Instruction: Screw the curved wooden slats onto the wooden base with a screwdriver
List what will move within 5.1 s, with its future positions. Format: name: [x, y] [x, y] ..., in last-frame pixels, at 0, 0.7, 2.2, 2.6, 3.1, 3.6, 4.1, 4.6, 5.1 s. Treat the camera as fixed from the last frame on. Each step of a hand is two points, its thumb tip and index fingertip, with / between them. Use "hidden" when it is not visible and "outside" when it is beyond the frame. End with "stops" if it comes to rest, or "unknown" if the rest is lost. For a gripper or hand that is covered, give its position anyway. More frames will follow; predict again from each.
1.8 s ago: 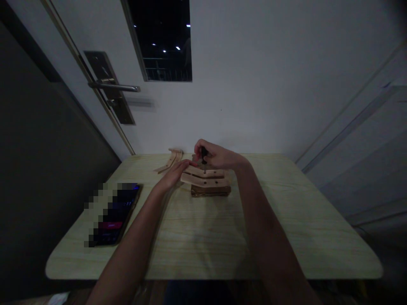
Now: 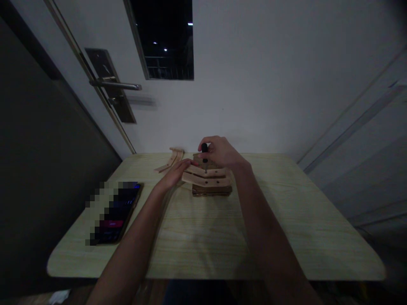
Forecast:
right hand: [200, 156]/[199, 153] [196, 153]/[204, 152] [202, 152]/[209, 149] [200, 151]/[204, 151] [204, 153]/[199, 149] [198, 153]/[203, 151] [197, 155]/[201, 151] [202, 155]/[209, 153] [199, 159]/[200, 153]

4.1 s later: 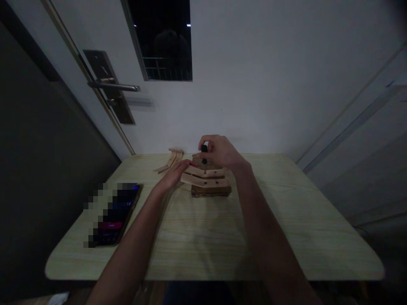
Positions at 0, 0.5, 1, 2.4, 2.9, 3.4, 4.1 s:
small black screwdriver: [204, 158] [206, 158] [205, 158] [203, 158] [205, 157] [206, 157] [214, 156]
left hand: [190, 162]/[196, 167] [189, 162]/[196, 166] [190, 162]/[196, 167] [190, 162]/[196, 167] [190, 161]/[197, 166] [190, 161]/[197, 166] [201, 172]/[200, 172]
right hand: [196, 156]/[199, 151] [200, 156]/[207, 154] [198, 160]/[199, 154] [202, 161]/[200, 156] [199, 154]/[207, 153] [202, 156]/[203, 156] [210, 155]/[211, 153]

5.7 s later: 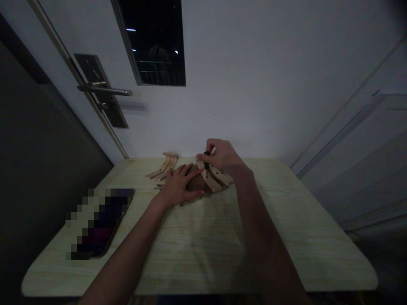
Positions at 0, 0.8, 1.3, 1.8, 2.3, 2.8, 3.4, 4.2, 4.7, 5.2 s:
right hand: [198, 156]/[207, 156] [203, 155]/[206, 153] [194, 159]/[197, 158] [204, 154]/[199, 149] [203, 155]/[208, 153] [199, 155]/[205, 158] [201, 158]/[208, 161] [198, 157]/[213, 156] [200, 161]/[202, 159] [204, 156]/[199, 150]

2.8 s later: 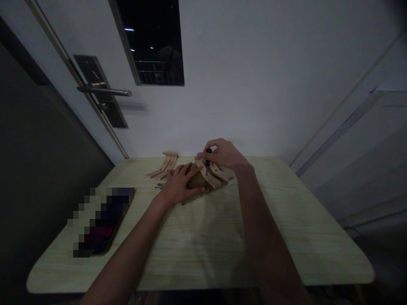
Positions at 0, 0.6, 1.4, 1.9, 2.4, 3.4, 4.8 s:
right hand: [198, 154]/[204, 157] [200, 157]/[207, 160] [198, 156]/[212, 155] [199, 159]/[201, 158] [203, 155]/[199, 149] [198, 153]/[195, 147] [198, 157]/[197, 151]

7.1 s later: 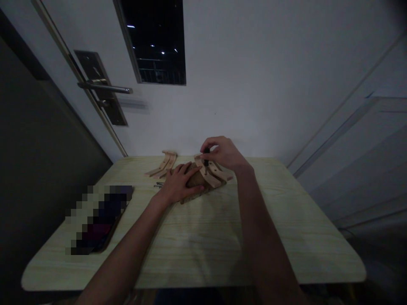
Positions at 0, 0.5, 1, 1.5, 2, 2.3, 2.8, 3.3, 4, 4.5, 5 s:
right hand: [201, 156]/[201, 154] [202, 156]/[201, 149] [196, 155]/[204, 153] [203, 153]/[197, 148] [198, 156]/[208, 152] [204, 155]/[197, 154] [200, 158]/[204, 155] [211, 158]/[202, 158] [201, 158]/[205, 156] [204, 161]/[194, 160] [199, 160]/[202, 159]

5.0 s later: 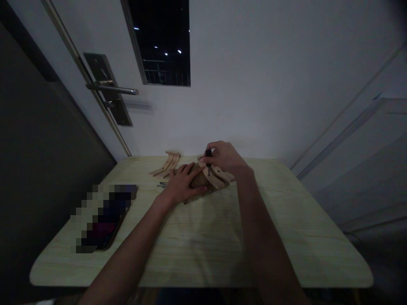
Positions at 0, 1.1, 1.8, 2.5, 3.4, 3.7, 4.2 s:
right hand: [203, 160]/[205, 159] [205, 156]/[203, 152] [207, 162]/[193, 159] [205, 160]/[212, 158] [208, 159]/[201, 155] [204, 159]/[204, 156] [203, 159]/[206, 156]

